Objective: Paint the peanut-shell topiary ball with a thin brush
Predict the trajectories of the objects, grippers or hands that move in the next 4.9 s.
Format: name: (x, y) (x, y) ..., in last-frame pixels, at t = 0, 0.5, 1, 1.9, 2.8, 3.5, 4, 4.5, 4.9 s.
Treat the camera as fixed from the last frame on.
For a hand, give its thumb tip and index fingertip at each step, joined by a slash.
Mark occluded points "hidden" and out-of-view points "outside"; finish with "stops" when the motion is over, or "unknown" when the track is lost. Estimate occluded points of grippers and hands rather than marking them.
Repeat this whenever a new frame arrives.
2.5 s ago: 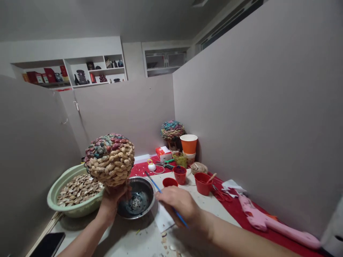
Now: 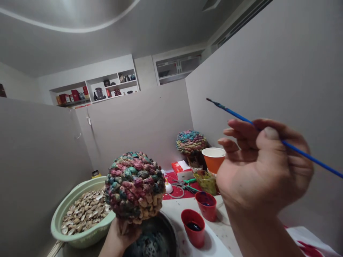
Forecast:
peanut-shell topiary ball: (135, 187) (146, 191) (162, 207) (166, 218) (154, 207) (139, 194) (129, 185) (121, 187) (120, 188)
thin blue paintbrush: (274, 138) (287, 132) (250, 157) (194, 194) (280, 172) (327, 152) (319, 152) (313, 152) (266, 148)
left hand: (137, 217)/(134, 214) (139, 221)/(129, 203) (135, 226)/(127, 208) (131, 226)/(128, 209) (139, 240)/(142, 231) unknown
right hand: (262, 127)/(261, 124) (285, 141)/(285, 131) unknown

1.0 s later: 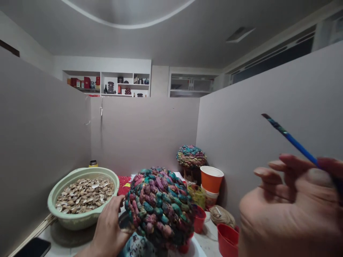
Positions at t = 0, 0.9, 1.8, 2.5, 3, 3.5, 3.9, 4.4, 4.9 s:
peanut-shell topiary ball: (160, 206) (162, 216) (154, 204) (142, 189) (134, 179) (123, 179) stops
thin blue paintbrush: (271, 175) (218, 194) (306, 187) (340, 180) (335, 180) (329, 179) (288, 170) (240, 164) (235, 176)
left hand: (130, 218)/(127, 199) (128, 216)/(128, 201) (139, 228)/(138, 222) unknown

